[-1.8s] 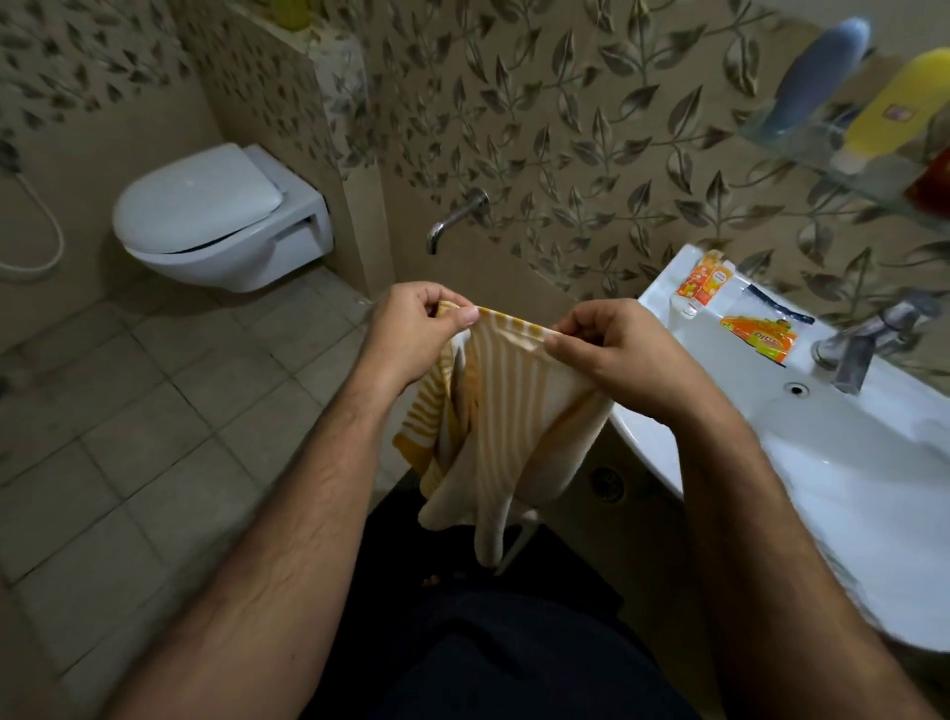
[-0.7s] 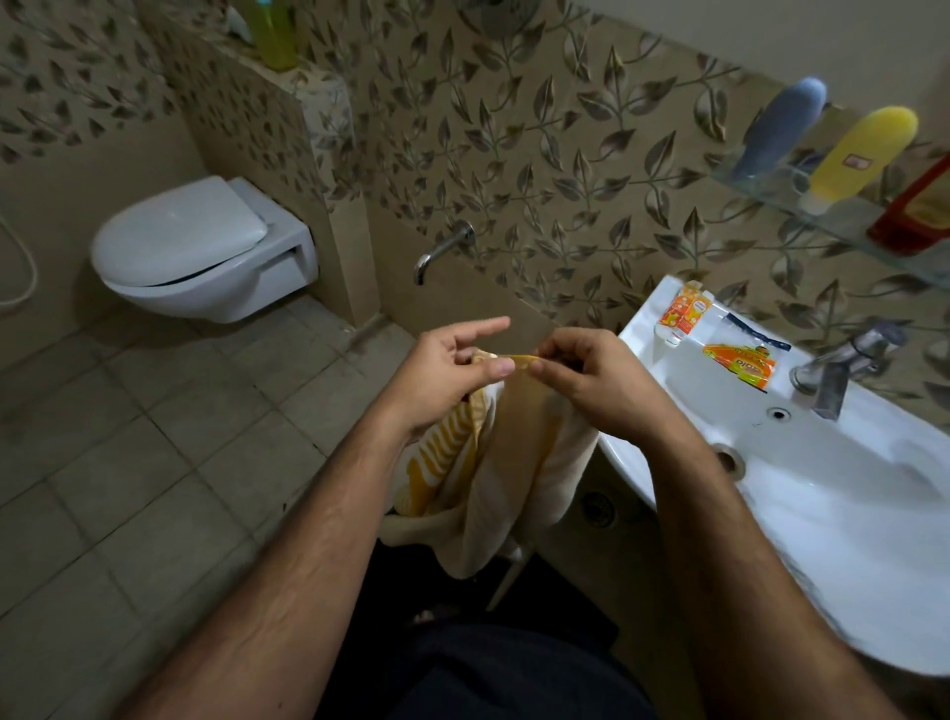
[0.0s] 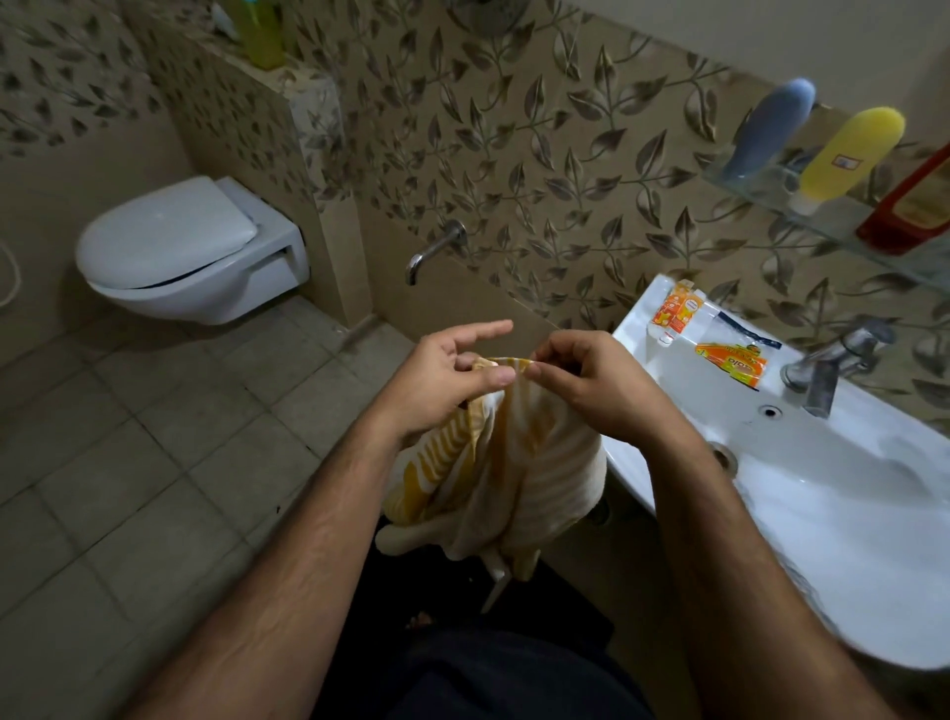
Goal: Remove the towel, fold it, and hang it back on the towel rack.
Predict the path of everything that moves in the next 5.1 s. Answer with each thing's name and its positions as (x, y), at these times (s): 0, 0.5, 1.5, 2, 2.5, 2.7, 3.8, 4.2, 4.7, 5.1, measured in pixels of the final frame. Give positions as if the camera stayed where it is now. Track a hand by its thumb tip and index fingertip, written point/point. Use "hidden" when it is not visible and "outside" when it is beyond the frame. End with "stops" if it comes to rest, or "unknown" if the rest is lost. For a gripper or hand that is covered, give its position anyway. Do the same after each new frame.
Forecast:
yellow and white striped towel: (497, 468) (497, 467) (488, 477) (490, 481) (477, 468) (481, 463) (471, 475) (474, 462) (456, 435) (446, 402)
left hand: (510, 378)/(515, 328) (468, 347)/(466, 345) (519, 372)/(527, 344) (512, 355)/(522, 349) (506, 347)/(507, 336) (500, 341)/(507, 334) (494, 324)/(514, 324) (498, 288)/(512, 299) (465, 219)/(472, 220) (396, 177)/(407, 183)
right hand: (525, 366)/(529, 376) (544, 370)/(542, 379) (538, 361)/(541, 372) (537, 371)/(525, 364) (527, 358)/(522, 348) (519, 345)/(525, 351) (492, 345)/(507, 355) (491, 378)/(495, 314) (480, 376)/(468, 385) (487, 370)/(474, 374)

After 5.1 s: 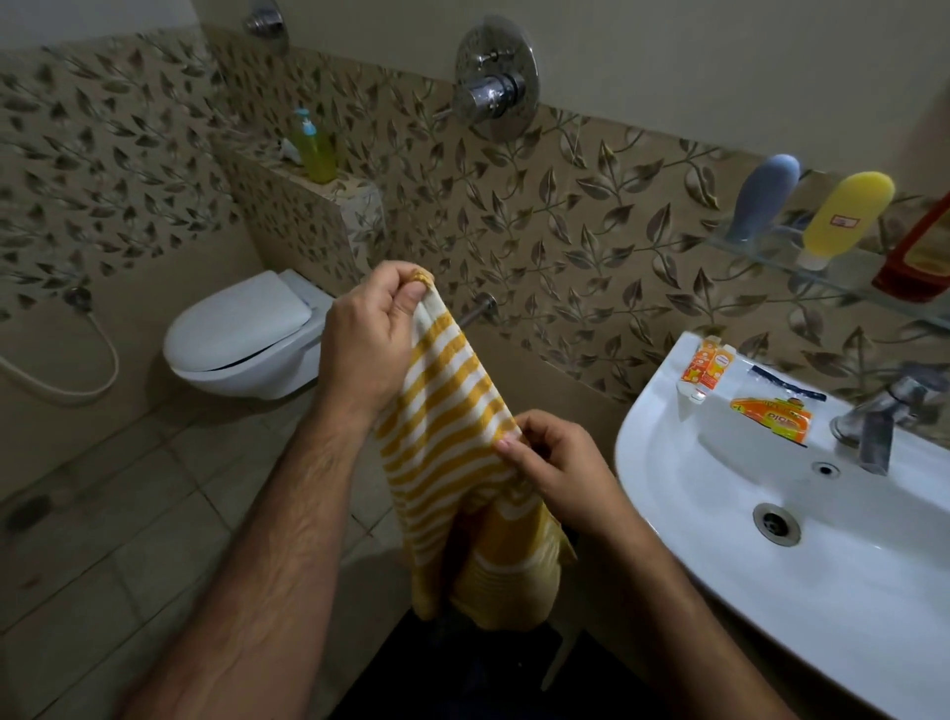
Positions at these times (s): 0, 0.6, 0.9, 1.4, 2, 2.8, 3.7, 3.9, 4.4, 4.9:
yellow and white striped towel: (463, 468) (486, 490) (508, 509) (479, 490) (484, 494) (469, 495) (519, 546) (499, 541) (468, 520) (494, 517)
left hand: (412, 278)/(423, 280) (396, 331)/(401, 340) (439, 369)/(438, 363) (402, 346)/(406, 347) (461, 378)/(483, 348) (410, 308)/(426, 293) (496, 413)/(512, 384) (491, 402)/(501, 401) (451, 361)/(462, 357) (416, 358)/(422, 352)
right hand: (501, 436)/(490, 440) (525, 394)/(524, 417) (527, 383)/(533, 407) (511, 367)/(527, 382) (467, 376)/(480, 384) (489, 430)/(483, 433) (502, 411)/(504, 422) (500, 436)/(520, 445) (500, 460)/(505, 469) (515, 439)/(513, 440)

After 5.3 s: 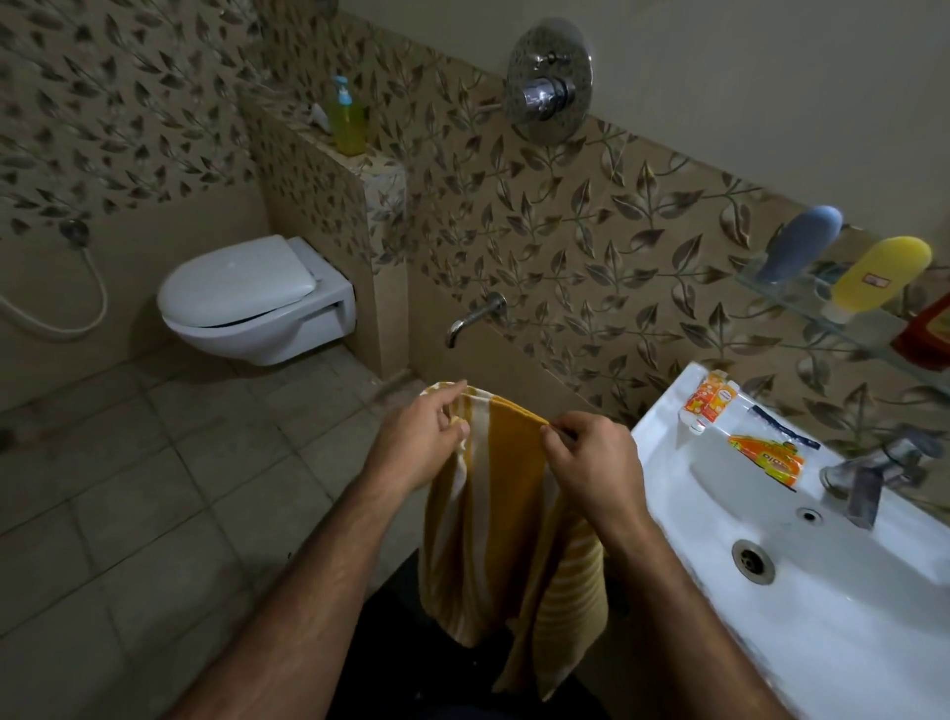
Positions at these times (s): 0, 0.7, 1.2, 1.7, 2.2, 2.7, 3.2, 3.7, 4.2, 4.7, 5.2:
yellow and white striped towel: (509, 531) (481, 516) (485, 508) (501, 515) (491, 519) (480, 526) (493, 501) (493, 509) (496, 529) (501, 555) (499, 508)
left hand: (468, 422)/(468, 376) (483, 405)/(495, 399) (452, 377)/(462, 372) (446, 391)/(455, 391) (460, 428)/(466, 393) (501, 426)/(518, 423) (471, 394)/(487, 389) (458, 397)/(471, 393) (477, 434)/(479, 386) (541, 442)/(548, 438) (489, 401)/(495, 396)
right hand: (543, 423)/(542, 435) (536, 474)/(551, 481) (538, 467)/(537, 473) (553, 432)/(545, 439) (537, 425)/(541, 436) (521, 443)/(528, 444) (542, 474)/(557, 477) (554, 443)/(569, 445) (559, 432)/(559, 439) (544, 450)/(549, 449) (581, 441)/(592, 455)

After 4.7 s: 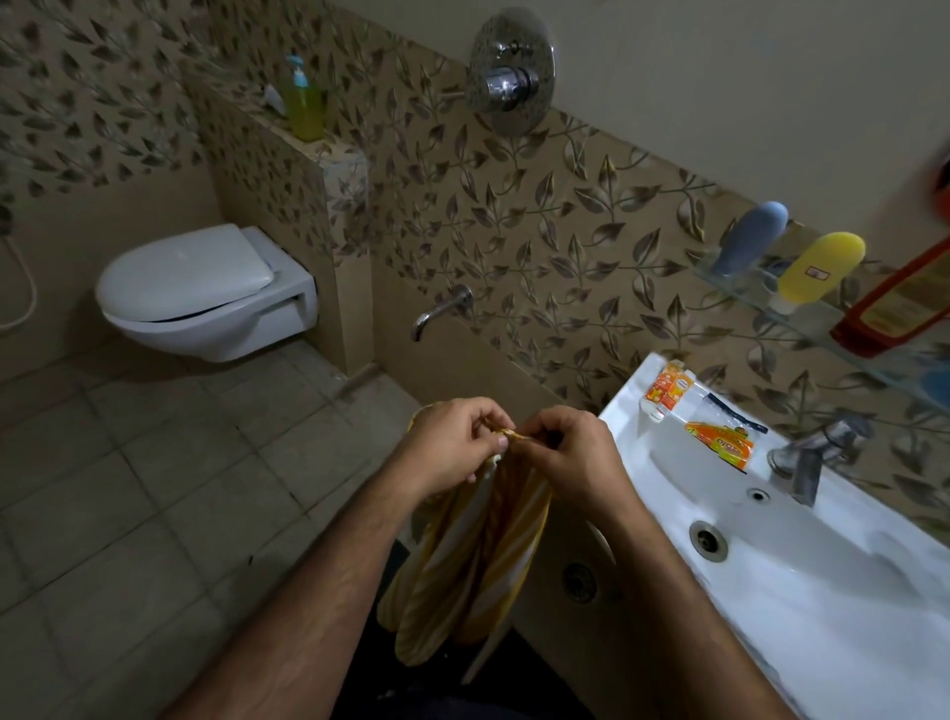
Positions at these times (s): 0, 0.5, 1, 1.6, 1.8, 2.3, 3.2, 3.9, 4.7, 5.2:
yellow and white striped towel: (468, 549) (465, 502) (457, 475) (435, 505) (453, 493) (476, 524) (436, 500) (431, 439) (428, 427) (423, 431)
left hand: (507, 435)/(514, 430) (455, 395)/(460, 389) (410, 374)/(392, 355) (422, 376)/(429, 380) (449, 377)/(451, 378) (483, 395)/(489, 390) (463, 370)/(475, 368) (385, 292)/(395, 286) (376, 279)/(388, 273) (382, 282)/(390, 277)
right hand: (510, 442)/(514, 441) (547, 432)/(557, 446) (532, 397)/(534, 386) (503, 426)/(511, 427) (487, 415)/(503, 427) (469, 418)/(499, 408) (453, 416)/(484, 391) (502, 506)/(510, 489) (529, 433)/(555, 425) (531, 436)/(523, 451)

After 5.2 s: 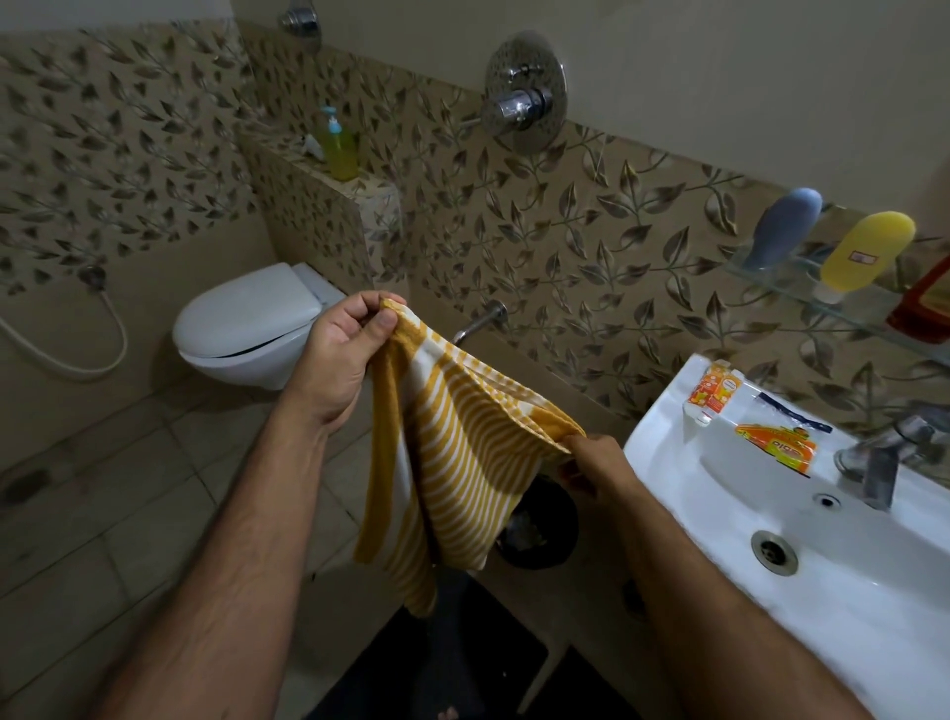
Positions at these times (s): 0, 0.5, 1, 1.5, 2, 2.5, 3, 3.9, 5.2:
yellow and white striped towel: (453, 445) (476, 448) (478, 380) (489, 401) (514, 394) (513, 386) (512, 378) (528, 364) (495, 351)
left hand: (400, 308)/(408, 303) (311, 354)/(311, 343) (293, 247)/(297, 242) (285, 228)/(289, 223) (324, 209)/(326, 207) (352, 178)/(361, 177) (333, 187)/(339, 184) (427, 327)/(447, 332) (375, 166)/(387, 186)
right hand: (565, 446)/(558, 461) (626, 355)/(593, 347) (632, 273)/(618, 257) (624, 251)/(620, 255) (676, 196)/(663, 206) (638, 229)/(643, 236) (648, 183)/(652, 167) (601, 188)/(594, 196) (632, 231)/(616, 247)

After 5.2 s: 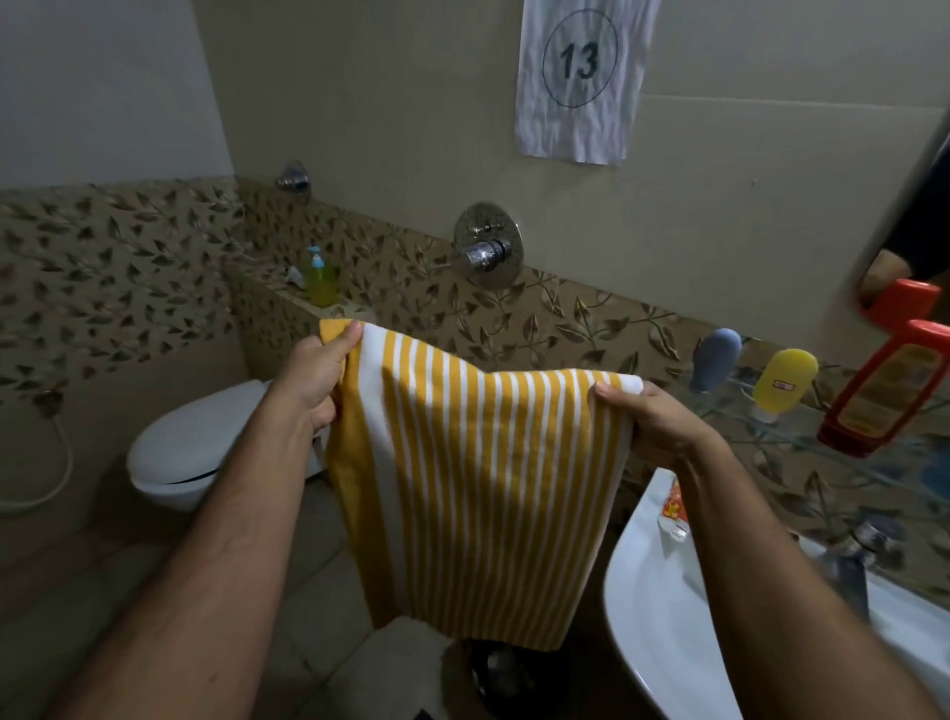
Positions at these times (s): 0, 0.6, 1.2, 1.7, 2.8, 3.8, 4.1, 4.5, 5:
yellow and white striped towel: (475, 487) (477, 526) (468, 530) (468, 528) (494, 516) (442, 485) (448, 484) (464, 467) (476, 465)
left hand: (364, 322)/(373, 336) (336, 428)/(371, 427) (392, 404)/(394, 410) (359, 381)/(370, 388) (360, 470)/(361, 461) (342, 381)/(346, 385) (328, 383)/(331, 386) (336, 378)/(334, 373) (348, 355)/(346, 352)
right hand: (590, 379)/(578, 386) (582, 355)/(570, 366) (587, 441)/(585, 442) (586, 433)/(574, 438) (564, 414)/(550, 428) (568, 432)/(561, 434) (580, 392)/(577, 392) (595, 377)/(610, 349) (619, 376)/(617, 359)

